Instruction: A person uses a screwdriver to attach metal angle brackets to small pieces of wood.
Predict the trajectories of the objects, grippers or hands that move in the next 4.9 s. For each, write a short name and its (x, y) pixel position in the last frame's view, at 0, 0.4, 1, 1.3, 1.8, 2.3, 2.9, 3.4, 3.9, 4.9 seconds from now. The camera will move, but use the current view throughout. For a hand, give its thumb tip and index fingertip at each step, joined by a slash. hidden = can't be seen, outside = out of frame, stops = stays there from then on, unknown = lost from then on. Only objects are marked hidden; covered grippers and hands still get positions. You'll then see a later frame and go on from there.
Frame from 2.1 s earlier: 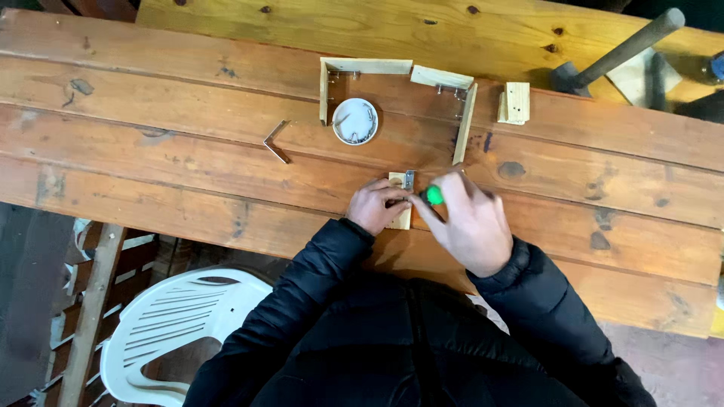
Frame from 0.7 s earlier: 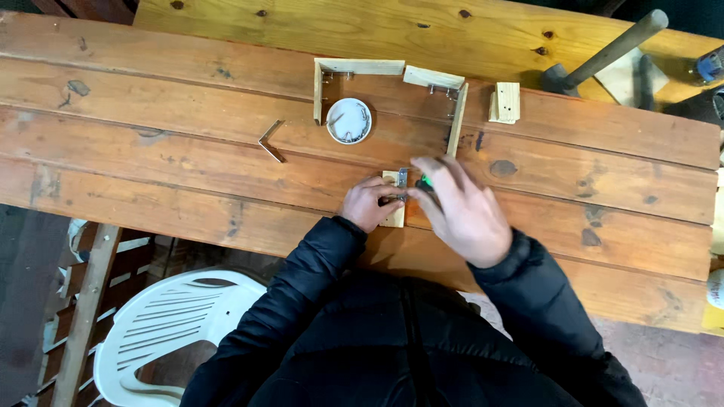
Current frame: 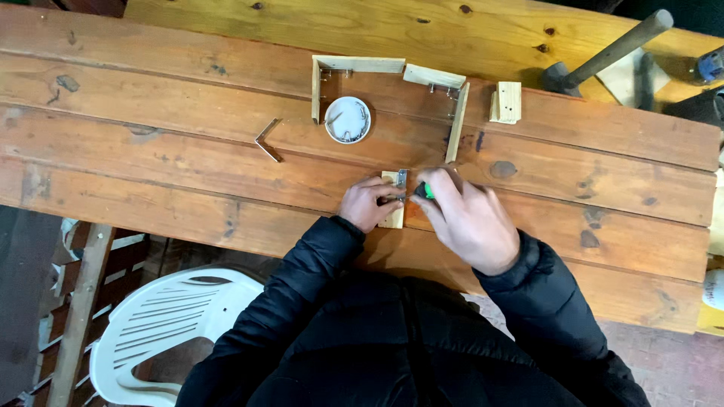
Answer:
green and black screwdriver: (420, 192) (415, 193) (424, 193) (420, 199) (428, 193) (421, 196) (425, 195) (423, 192) (440, 202) (550, 211)
left hand: (403, 204)/(404, 191) (404, 204)/(405, 192) (403, 202)/(404, 192) (404, 204)/(403, 192) (402, 202)/(403, 191) (402, 203)/(403, 192) (403, 203)/(404, 191) (403, 203)/(402, 191) (406, 207)/(403, 194) (362, 214)/(369, 182)
right hand: (419, 198)/(417, 180) (409, 192)/(413, 165) (414, 190)/(432, 183) (415, 197)/(415, 169) (411, 191)/(436, 182) (421, 194)/(408, 179) (420, 196)/(410, 165) (410, 191)/(429, 177) (424, 194)/(456, 189) (550, 231)/(560, 233)

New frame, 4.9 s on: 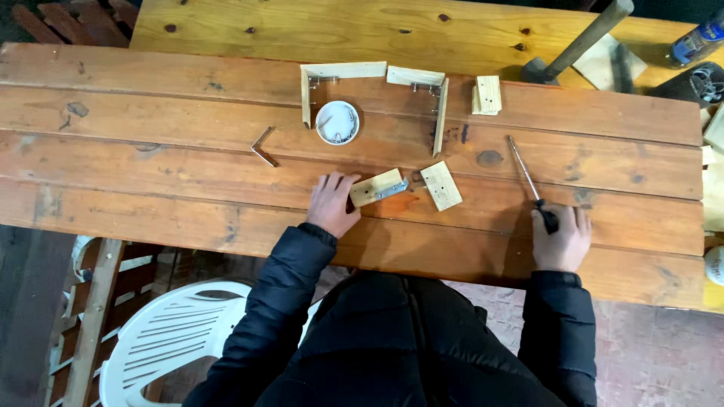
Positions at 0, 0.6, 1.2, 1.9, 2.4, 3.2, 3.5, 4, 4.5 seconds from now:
small wood piece with bracket: (376, 188) (380, 179) (375, 176) (381, 169) (381, 167) (389, 161) (391, 159) stops
small drilled wood piece: (441, 185) (429, 186) (411, 186) (407, 187) (399, 189) (392, 192) stops
left hand: (354, 207)/(358, 176) (362, 198)/(368, 161) (368, 187)/(385, 159) (368, 189)/(375, 151) (379, 188)/(372, 178) (379, 175)/(378, 169) (380, 173)/(378, 166) (382, 170)/(382, 160) (379, 190)/(378, 172)
right hand: (539, 211)/(548, 211) (428, 204)/(438, 194) (420, 207)/(417, 199) (411, 202)/(411, 202) (402, 212)/(400, 207) (404, 213)/(391, 209) (402, 213)/(391, 208) (399, 211)/(391, 206) (399, 211)/(396, 210)

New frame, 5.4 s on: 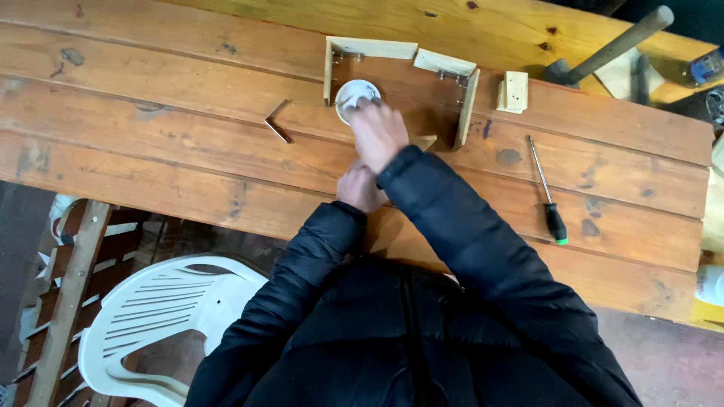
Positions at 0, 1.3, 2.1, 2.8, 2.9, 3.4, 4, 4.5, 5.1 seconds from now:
green and black screwdriver: (547, 194) (547, 194) (547, 194) (547, 194) (547, 194) (547, 194) (580, 194) (449, 164) (438, 152)
small metal screw: hidden (422, 177) (404, 168) stops
left hand: (389, 190)/(379, 177) (401, 186)/(398, 168) (399, 184)/(397, 168) (394, 172)/(398, 165) stops
right hand: (359, 131)/(351, 121) (426, 179)/(424, 174) (406, 173)/(407, 168) (406, 172)/(407, 166) (405, 174)/(407, 166) (445, 168)/(451, 166) (585, 203)/(613, 194) (456, 162)/(473, 138) (444, 150)/(456, 126)

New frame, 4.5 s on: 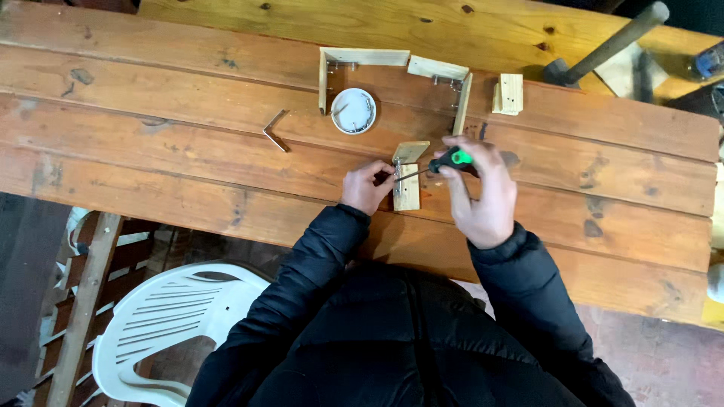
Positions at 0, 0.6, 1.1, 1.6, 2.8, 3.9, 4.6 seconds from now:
green and black screwdriver: (434, 167) (424, 156) (410, 157) (403, 157) stops
right hand: (443, 165)/(457, 141) (431, 154)/(441, 129) (408, 159)/(404, 137) (408, 159)/(400, 145) (397, 160)/(394, 144) (398, 158)/(397, 146) (396, 162)/(391, 149)

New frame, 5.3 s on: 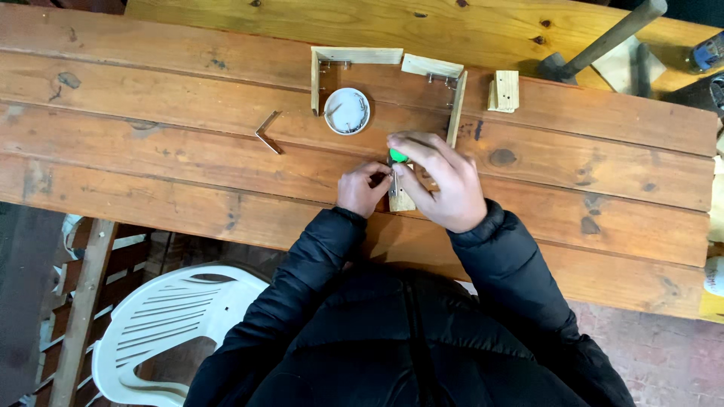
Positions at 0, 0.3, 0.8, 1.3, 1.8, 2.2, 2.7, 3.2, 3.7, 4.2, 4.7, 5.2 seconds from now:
right hand: (391, 163)/(386, 143) (387, 166)/(377, 155) (403, 160)/(411, 141) (398, 163)/(402, 150) (390, 163)/(383, 146) (386, 169)/(392, 159) (387, 165)/(381, 152) (386, 163)/(392, 153) (388, 170)/(379, 152) (391, 166)/(398, 157) (393, 161)/(379, 149) (388, 161)/(393, 150)

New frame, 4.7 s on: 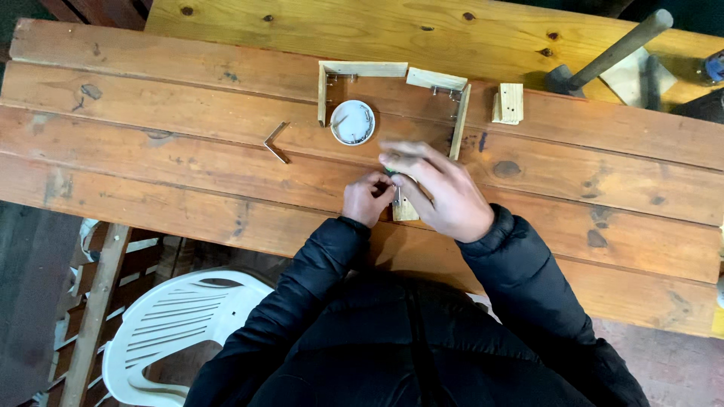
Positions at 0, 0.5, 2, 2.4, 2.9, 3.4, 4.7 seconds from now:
green and black screwdriver: (391, 173) (408, 166) (398, 183) (398, 169) (396, 173) (392, 173) (392, 179)
right hand: (392, 172)/(378, 161) (389, 172)/(394, 161) (388, 183)/(399, 179) (394, 172)/(397, 155) (393, 176)/(396, 168) (389, 179)/(387, 162) (387, 179)/(388, 172)

